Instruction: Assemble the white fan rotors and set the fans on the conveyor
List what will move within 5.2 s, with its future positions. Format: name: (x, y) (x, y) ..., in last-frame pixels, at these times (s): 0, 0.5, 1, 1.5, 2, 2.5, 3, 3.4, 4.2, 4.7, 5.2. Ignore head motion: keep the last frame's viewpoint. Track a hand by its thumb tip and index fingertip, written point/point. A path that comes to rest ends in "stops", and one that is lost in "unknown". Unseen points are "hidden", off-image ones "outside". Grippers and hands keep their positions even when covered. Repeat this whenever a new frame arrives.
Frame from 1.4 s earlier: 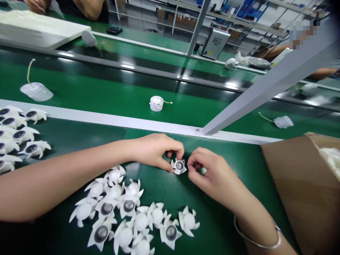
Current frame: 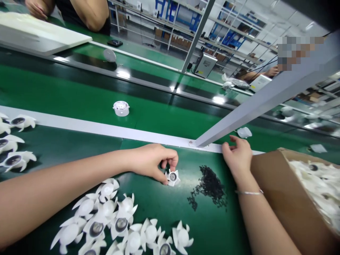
round white fan housing with wire: (244, 132) (240, 131) (193, 176) (173, 172) (177, 191) (101, 112) stops
white fan rotor: (182, 237) (182, 237) (182, 237) (182, 237) (182, 237) (183, 235) (176, 190) (169, 178) (173, 173) stops
left hand: (166, 185)/(173, 170) (166, 185)/(173, 169) (179, 159)/(177, 155) (176, 169)/(177, 159) (177, 181)/(171, 168) outside (170, 193)/(180, 194) (178, 168)/(178, 164) (169, 182)/(176, 174) (168, 181)/(178, 171) (168, 181)/(178, 170)
right hand: (226, 143)/(230, 137) (232, 130)/(242, 131) (198, 183)/(200, 171) (177, 180)/(175, 170) (178, 186)/(175, 177) (200, 186)/(199, 192) (196, 184)/(197, 190) (191, 180)/(190, 184) (178, 175)/(177, 178) (176, 180)/(173, 179) (224, 151)/(219, 148)

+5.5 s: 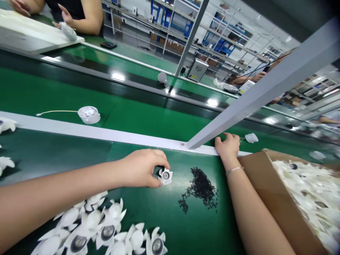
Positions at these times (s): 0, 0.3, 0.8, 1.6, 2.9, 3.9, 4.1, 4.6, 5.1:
round white fan housing with wire: (251, 138) (251, 138) (223, 138) (165, 179) (168, 167) (44, 100) stops
white fan rotor: (157, 244) (157, 244) (157, 244) (157, 244) (157, 244) (161, 206) (162, 182) (163, 179) (165, 180)
left hand: (158, 184)/(169, 173) (158, 183)/(169, 172) (158, 183)/(168, 171) (159, 181)/(168, 167) (170, 169)/(168, 161) (159, 219)/(163, 216) (160, 190)/(166, 188) (159, 190)/(166, 182) (159, 185)/(171, 175)
right hand: (219, 138)/(224, 134) (228, 133)/(233, 134) (243, 135)/(242, 134) (172, 189)/(174, 166) (173, 175)/(166, 170) (189, 193)/(185, 199) (186, 200)/(184, 208) (185, 198)/(185, 209) (183, 194)/(183, 203)

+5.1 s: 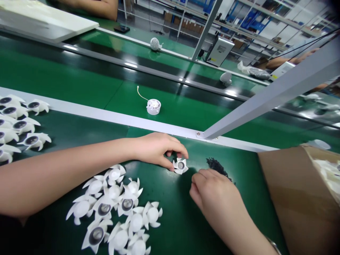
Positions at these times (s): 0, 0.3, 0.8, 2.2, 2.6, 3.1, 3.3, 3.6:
right hand: (198, 182)/(197, 189) (190, 171)/(188, 175) (185, 168)/(183, 171) (229, 121)/(231, 124) (226, 121)/(227, 125) (235, 123)/(237, 121) (246, 123)/(262, 116) (253, 124)/(272, 124)

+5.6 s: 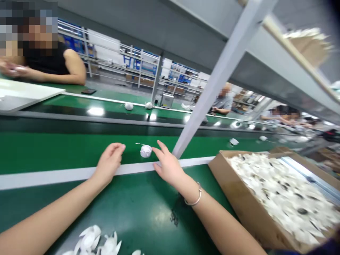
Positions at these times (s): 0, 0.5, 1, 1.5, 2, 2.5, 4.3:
handful of white fan rotors: hidden hidden (248, 164) (249, 164) (255, 164) (283, 156) (130, 210)
right hand: (156, 167)/(152, 154) (247, 165)/(261, 156) (239, 164)/(249, 158) (243, 164)/(251, 159) (250, 166)/(253, 162) (269, 157)/(273, 151) (266, 191)/(276, 178)

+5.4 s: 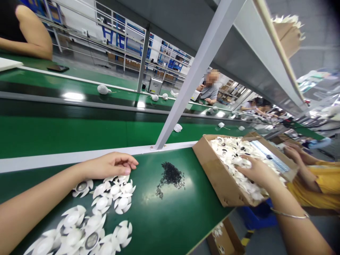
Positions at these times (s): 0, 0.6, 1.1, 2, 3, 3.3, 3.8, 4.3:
handful of white fan rotors: hidden (246, 158) (218, 161) (146, 170) (124, 181) stops
left hand: (132, 171)/(139, 167) (132, 171)/(138, 167) (128, 183)/(134, 179) (122, 169)/(137, 155) (122, 164)/(138, 168) (135, 163)/(143, 163) (134, 164)/(139, 159) (131, 167)/(135, 163)

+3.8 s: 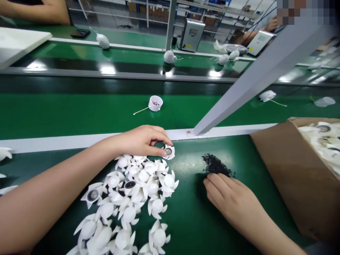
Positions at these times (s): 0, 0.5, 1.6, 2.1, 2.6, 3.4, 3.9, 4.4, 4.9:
round white fan housing with wire: (156, 103) (156, 103) (130, 104) (189, 144) (170, 147) (165, 115) stops
white fan rotor: hidden hidden hidden hidden hidden (170, 179) (169, 151) (172, 155) (171, 156)
left hand: (168, 156)/(173, 147) (164, 157)/(168, 152) (163, 158)/(170, 150) (166, 148)/(173, 137) (171, 144)/(171, 137) (170, 194)/(183, 178) (176, 148)/(169, 146) (170, 162)/(172, 148) (169, 158)/(177, 155)
right hand: (215, 186)/(205, 185) (172, 151)/(171, 154) (126, 105)/(117, 102) (186, 156)/(186, 147) (174, 157)/(169, 153) (207, 177)/(205, 184) (208, 184)/(206, 195) (193, 164)/(192, 168) (178, 157)/(176, 159)

